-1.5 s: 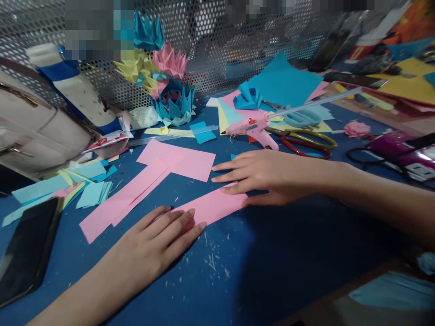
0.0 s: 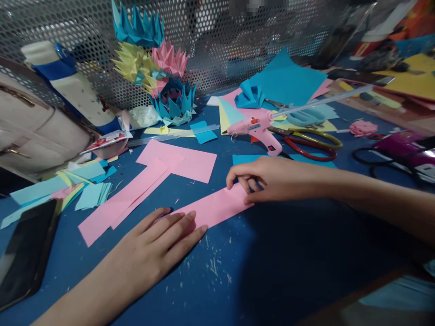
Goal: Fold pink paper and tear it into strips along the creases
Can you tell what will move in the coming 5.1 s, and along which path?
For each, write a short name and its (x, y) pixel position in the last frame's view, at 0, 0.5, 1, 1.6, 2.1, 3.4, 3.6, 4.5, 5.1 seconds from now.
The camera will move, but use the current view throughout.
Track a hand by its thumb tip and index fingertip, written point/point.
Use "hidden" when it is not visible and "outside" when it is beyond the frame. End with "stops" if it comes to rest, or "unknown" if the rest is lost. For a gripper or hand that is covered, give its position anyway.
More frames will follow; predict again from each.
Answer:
left hand: (180, 242)/(206, 228) (193, 231)/(218, 216) (242, 315)/(220, 229) outside/(223, 235) outside/(222, 236) outside/(229, 240) outside/(228, 241) outside/(227, 239) outside/(226, 238)
right hand: (246, 198)/(232, 191) (248, 197)/(233, 187) (238, 201)/(224, 209) (189, 216)/(159, 219) (171, 222)/(148, 222) (250, 202)/(224, 182) (230, 276)/(197, 224) (231, 243)/(194, 224) (169, 236)/(142, 228)

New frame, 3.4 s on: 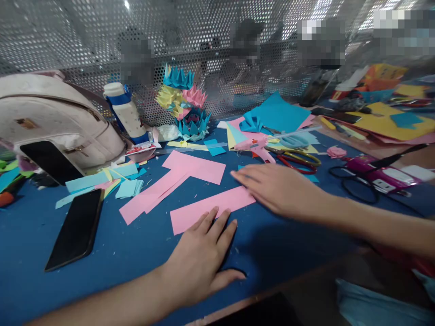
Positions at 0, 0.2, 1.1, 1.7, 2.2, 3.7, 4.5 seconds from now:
creased pink paper sheet: (212, 207) (212, 207) (212, 207) (212, 207) (212, 207) (216, 207) (226, 225)
left hand: (250, 282)/(238, 222) (249, 282)/(238, 223) (245, 278)/(236, 223) (245, 275)/(236, 221) (245, 276)/(234, 222) (182, 204)/(175, 212) (193, 188)/(186, 193)
right hand: (253, 196)/(234, 183) (240, 245)/(215, 209) (241, 221)/(213, 208) (193, 218)/(172, 213) (210, 215)/(188, 204) (232, 215)/(234, 201) (211, 190)/(200, 173)

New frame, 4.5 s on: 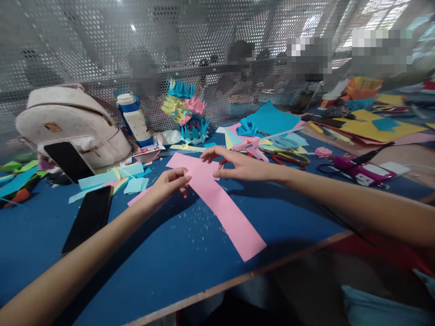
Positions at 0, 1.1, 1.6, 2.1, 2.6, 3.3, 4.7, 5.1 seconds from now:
creased pink paper sheet: (224, 208) (214, 202) (212, 198) (211, 196) (211, 195) (209, 191) (209, 185) (207, 184)
left hand: (196, 178)/(189, 184) (205, 187)/(202, 193) (203, 187)/(200, 194) (202, 183)/(197, 192) (202, 186)/(194, 193) (198, 181)/(191, 188) (199, 184)/(193, 192) (196, 178)/(192, 182)
right hand: (211, 178)/(202, 166) (206, 187)/(210, 192) (208, 188)/(210, 191) (203, 183)/(211, 188) (203, 182)/(211, 186) (202, 176)/(212, 179) (203, 177)/(206, 177) (204, 175)/(206, 176)

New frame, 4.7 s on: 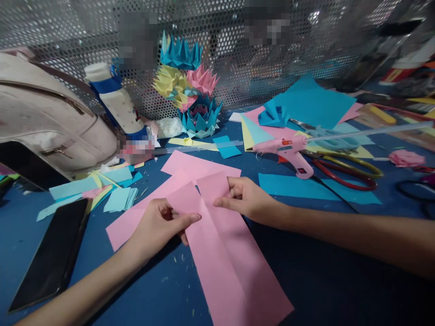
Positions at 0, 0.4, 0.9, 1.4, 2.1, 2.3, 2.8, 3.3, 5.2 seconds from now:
creased pink paper sheet: (220, 242) (215, 239) (211, 235) (209, 227) (208, 218) (207, 218) (206, 214) (202, 211) (215, 259)
left hand: (203, 216)/(193, 228) (198, 205)/(193, 207) (199, 207)/(191, 211) (198, 209)/(186, 218) (199, 210)/(191, 217) (199, 208)/(189, 219) (199, 210)/(196, 206) (197, 205)/(190, 209) (190, 203)/(207, 205)
right hand: (210, 209)/(214, 200) (211, 207)/(215, 201) (209, 201)/(213, 199) (209, 203)/(218, 201) (208, 203)/(221, 204) (208, 205)/(221, 203) (208, 206)/(211, 203) (208, 207)/(211, 203) (213, 206)/(210, 185)

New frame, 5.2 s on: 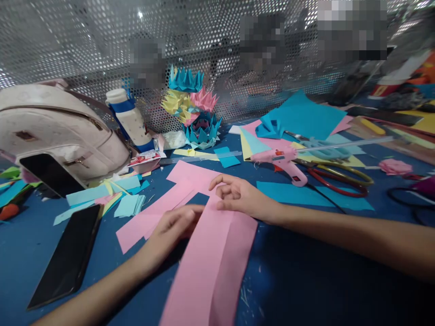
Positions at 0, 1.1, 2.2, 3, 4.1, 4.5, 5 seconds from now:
creased pink paper sheet: (216, 258) (225, 284) (224, 278) (219, 275) (225, 263) (222, 259) (221, 258)
left hand: (194, 206)/(209, 210) (213, 225)/(206, 241) (211, 227)/(197, 238) (208, 226)/(193, 234) (206, 221)/(179, 227) (205, 222)/(202, 218) (203, 216)/(195, 225)
right hand: (213, 209)/(211, 192) (212, 230)/(219, 233) (211, 227)/(220, 224) (209, 223)/(220, 220) (210, 220)/(218, 214) (208, 212)/(206, 208) (210, 224)/(208, 212)

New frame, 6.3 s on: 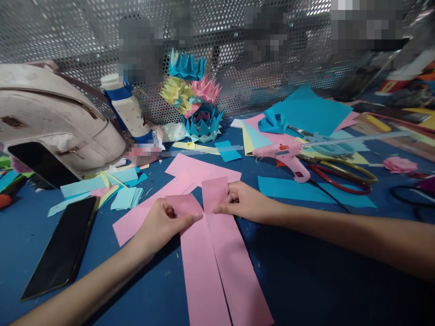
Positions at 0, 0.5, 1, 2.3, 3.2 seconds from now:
creased pink paper sheet: (215, 250) (215, 244) (213, 236) (216, 240) (215, 229)
right hand: (209, 219)/(217, 209) (209, 220)/(216, 209) (210, 217)/(209, 208) (207, 213)/(220, 211) (207, 207)/(219, 207)

